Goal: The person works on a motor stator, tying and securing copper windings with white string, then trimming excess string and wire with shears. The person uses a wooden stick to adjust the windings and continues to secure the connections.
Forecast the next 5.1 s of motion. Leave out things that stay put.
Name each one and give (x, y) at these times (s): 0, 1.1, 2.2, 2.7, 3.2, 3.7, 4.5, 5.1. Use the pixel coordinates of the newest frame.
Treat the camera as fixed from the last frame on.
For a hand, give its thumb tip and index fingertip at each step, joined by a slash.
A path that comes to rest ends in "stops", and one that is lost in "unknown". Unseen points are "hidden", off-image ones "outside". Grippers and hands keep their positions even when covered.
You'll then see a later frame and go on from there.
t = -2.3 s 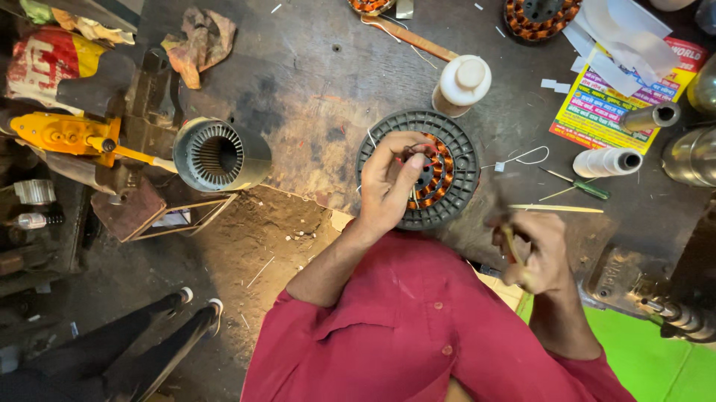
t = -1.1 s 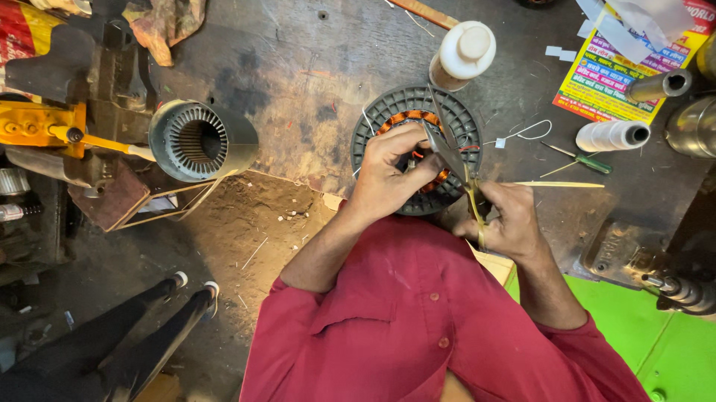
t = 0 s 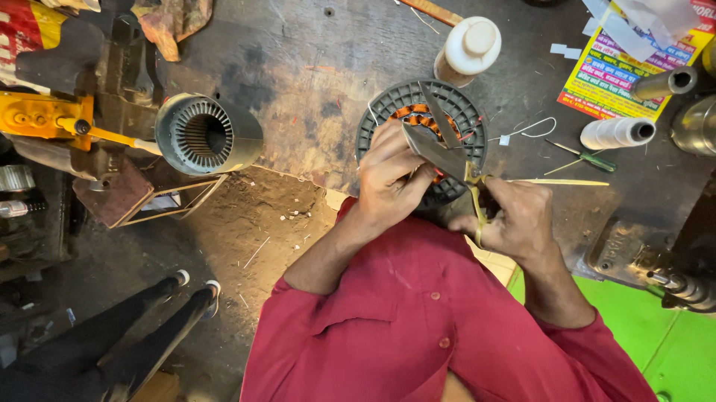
brass-handled shears: (470, 175) (478, 184) (511, 166) (490, 156) stops
copper-wound stator with tied leads: (421, 136) (422, 137) (430, 147) (428, 155) (408, 154) (403, 145) outside outside
left hand: (437, 167)/(438, 156) (436, 178)/(447, 160) (453, 156)/(443, 88) (423, 147)/(450, 104) (345, 102)/(346, 70) (293, 146)/(296, 132) (291, 198)/(296, 185) (325, 199)/(325, 184)
right hand: (447, 227)/(483, 190) (454, 235)/(494, 194) (498, 187)/(510, 183) (444, 178)/(451, 137) (433, 146)/(420, 143) (416, 150)/(406, 133) outside outside

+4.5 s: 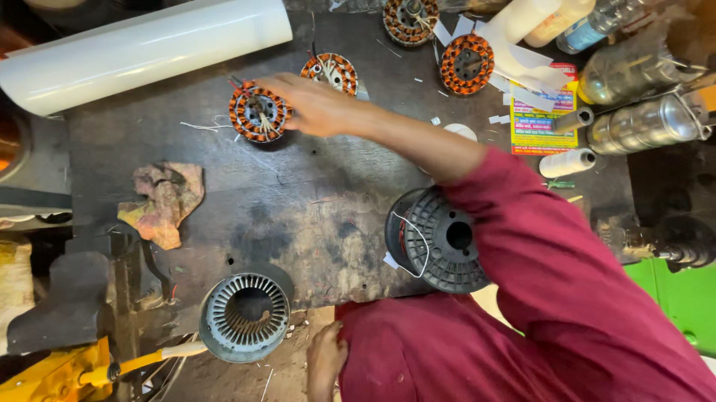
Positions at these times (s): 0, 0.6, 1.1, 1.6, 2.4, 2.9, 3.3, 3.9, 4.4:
brass-handled shears: (572, 256) (572, 256) (572, 256) (572, 256) (572, 256) (572, 256) (584, 204) (612, 285) (607, 263)
copper-wound stator with bare leads: (467, 65) (461, 73) (485, 198) (494, 208) stops
left hand: (345, 333)/(343, 316) (376, 319)/(368, 303) (385, 328)/(373, 311) (406, 346)/(388, 328) (492, 270)/(495, 242) (545, 311)/(542, 299) (542, 317)/(542, 313) (537, 326)/(539, 321) (457, 305)/(461, 303)
right hand: (294, 122)/(271, 85) (468, 58)/(469, 54) (539, 191)/(527, 183) (519, 245)/(501, 225) (545, 321)/(529, 319) (556, 218)/(555, 202) (567, 210)/(562, 182) (539, 308)/(527, 303) (533, 280)/(535, 269)

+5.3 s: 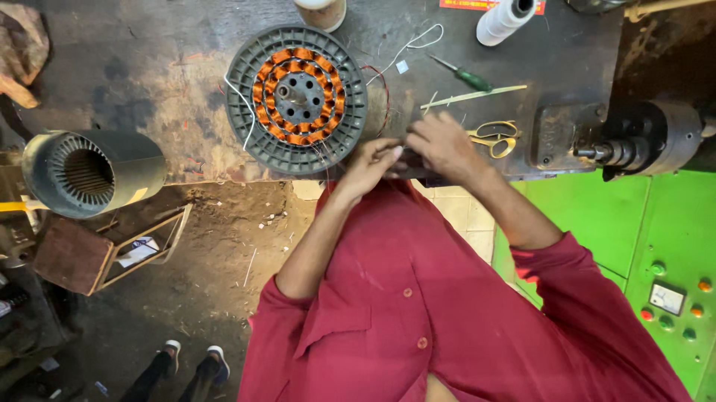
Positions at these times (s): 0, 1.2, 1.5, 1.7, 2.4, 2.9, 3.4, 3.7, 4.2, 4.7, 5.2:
brass-handled shears: (472, 136) (454, 205) (442, 186) (440, 188) (498, 195) (469, 191) (463, 185) (464, 189) (465, 189) (484, 180) (537, 112)
thin pale stick-like sleeve: (430, 104) (439, 141) (445, 144) (440, 147) (454, 139) (454, 153) (446, 149) (446, 153) (444, 157) (425, 159) (443, 165)
left hand: (397, 152)/(401, 145) (404, 159)/(409, 163) (407, 161)/(414, 164) (405, 163)/(413, 166) (420, 152)/(426, 143) (430, 163)/(432, 161) (428, 164)/(430, 163) (426, 167)/(427, 164) (422, 169)/(423, 167) (413, 166)/(414, 165) (428, 166)/(431, 159)
right hand: (425, 148)/(418, 135) (473, 234)/(460, 233) (450, 210)/(449, 215) (445, 213)/(449, 219) (499, 227)/(493, 232) (459, 225)/(475, 228) (451, 219)/(467, 220) (458, 225)/(470, 225) (454, 227)/(471, 225) (472, 213)/(477, 213) (449, 167)/(451, 153)

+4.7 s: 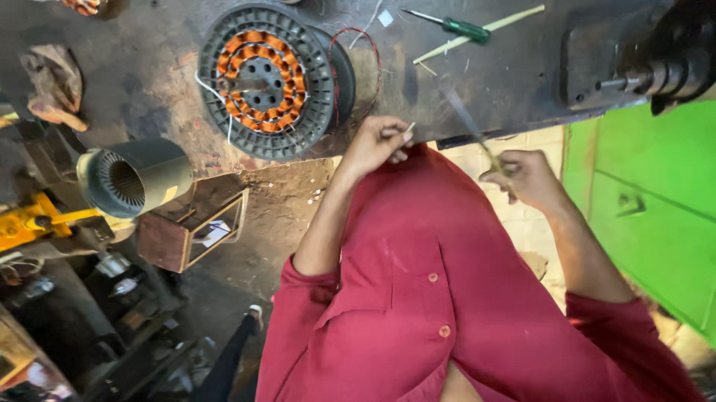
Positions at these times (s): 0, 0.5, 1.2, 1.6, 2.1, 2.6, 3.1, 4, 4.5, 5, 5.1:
brass-handled shears: (479, 138) (503, 51) stops
thin pale stick-like sleeve: (409, 128) (420, 129) (383, 84) (354, 106) (374, 103) (372, 108) (383, 119) hidden hidden hidden hidden
left hand: (408, 136)/(410, 134) (409, 136)/(412, 128) (339, 172)/(329, 164) (343, 134)/(328, 102) (335, 135)/(329, 130) (313, 135)/(298, 129) (354, 158)/(343, 136) (326, 172)/(328, 150) (361, 167)/(372, 149) (328, 167)/(327, 162) (322, 162)/(322, 154)
right hand: (483, 174)/(491, 172) (433, 133)/(433, 116) (389, 99)/(390, 85) (361, 120)/(347, 112) (376, 133)/(366, 109) (375, 118)/(372, 116) (391, 124)/(387, 124) unknown

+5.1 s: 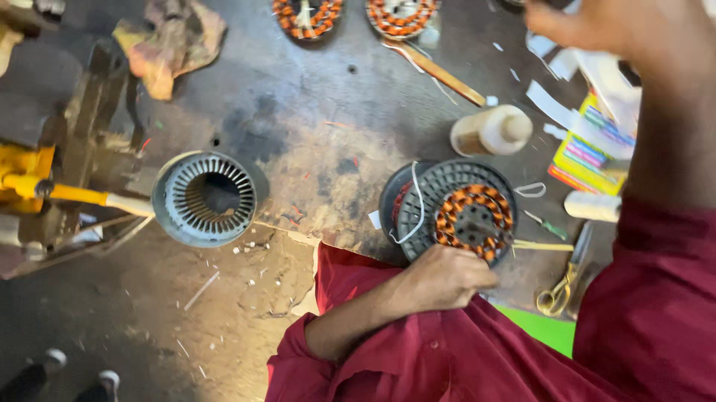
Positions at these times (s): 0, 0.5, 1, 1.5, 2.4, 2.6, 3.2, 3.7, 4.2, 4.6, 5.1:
thin pale stick-like sleeve: hidden hidden (599, 282) (603, 295) (604, 301) (602, 301) (595, 307) (603, 301) (604, 298) (600, 300) (581, 287)
left hand: (474, 287)/(487, 287) (524, 290)/(533, 287) (562, 299)/(567, 296) (565, 310)/(567, 306) (572, 320)/(576, 301) (572, 319)/(575, 301) (576, 321)/(572, 295) (555, 291)/(564, 283) (554, 285)/(566, 278) (565, 289)/(571, 282) (547, 280)/(561, 274)
right hand: (572, 48)/(574, 41) (650, 208)/(653, 197) (590, 288)/(600, 279) (596, 301)/(601, 289) (595, 306)/(613, 294) (595, 306)/(613, 294) (580, 308)/(616, 300) (587, 302)/(627, 298) (592, 301)/(632, 298) (586, 302)/(632, 295) (561, 288)/(604, 283)

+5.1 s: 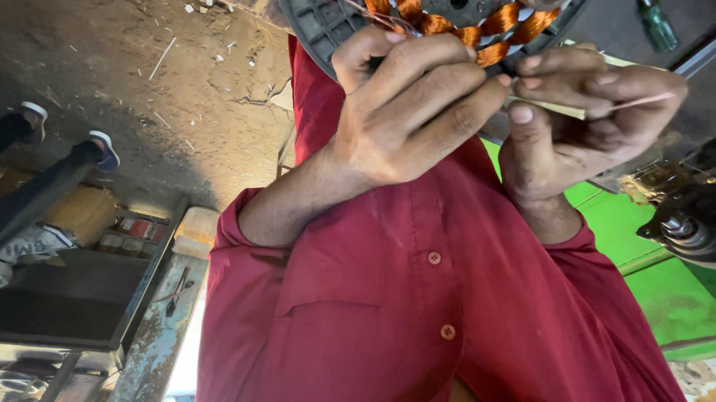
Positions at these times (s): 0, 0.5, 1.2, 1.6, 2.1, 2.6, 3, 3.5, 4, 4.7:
thin pale stick-like sleeve: (552, 107) (554, 152) (559, 243) (529, 40) stops
left hand: (480, 101)/(507, 84) (488, 114)/(510, 122) (498, 127)/(488, 125) (457, 122)/(406, 44) (425, 128)/(412, 86) (445, 124)/(456, 112) (471, 144)/(504, 131) (510, 166)/(526, 162) (516, 173)/(531, 163) (515, 168)/(534, 161)
right hand: (519, 108)/(611, 85) (567, 170)/(681, 177) (514, 240)/(590, 269) (620, 96)/(672, 90) (563, 99)/(567, 93) (454, 130)/(477, 125) (496, 199)/(523, 193) (583, 161)/(620, 134) (568, 150)/(609, 119) (560, 162)/(603, 131)

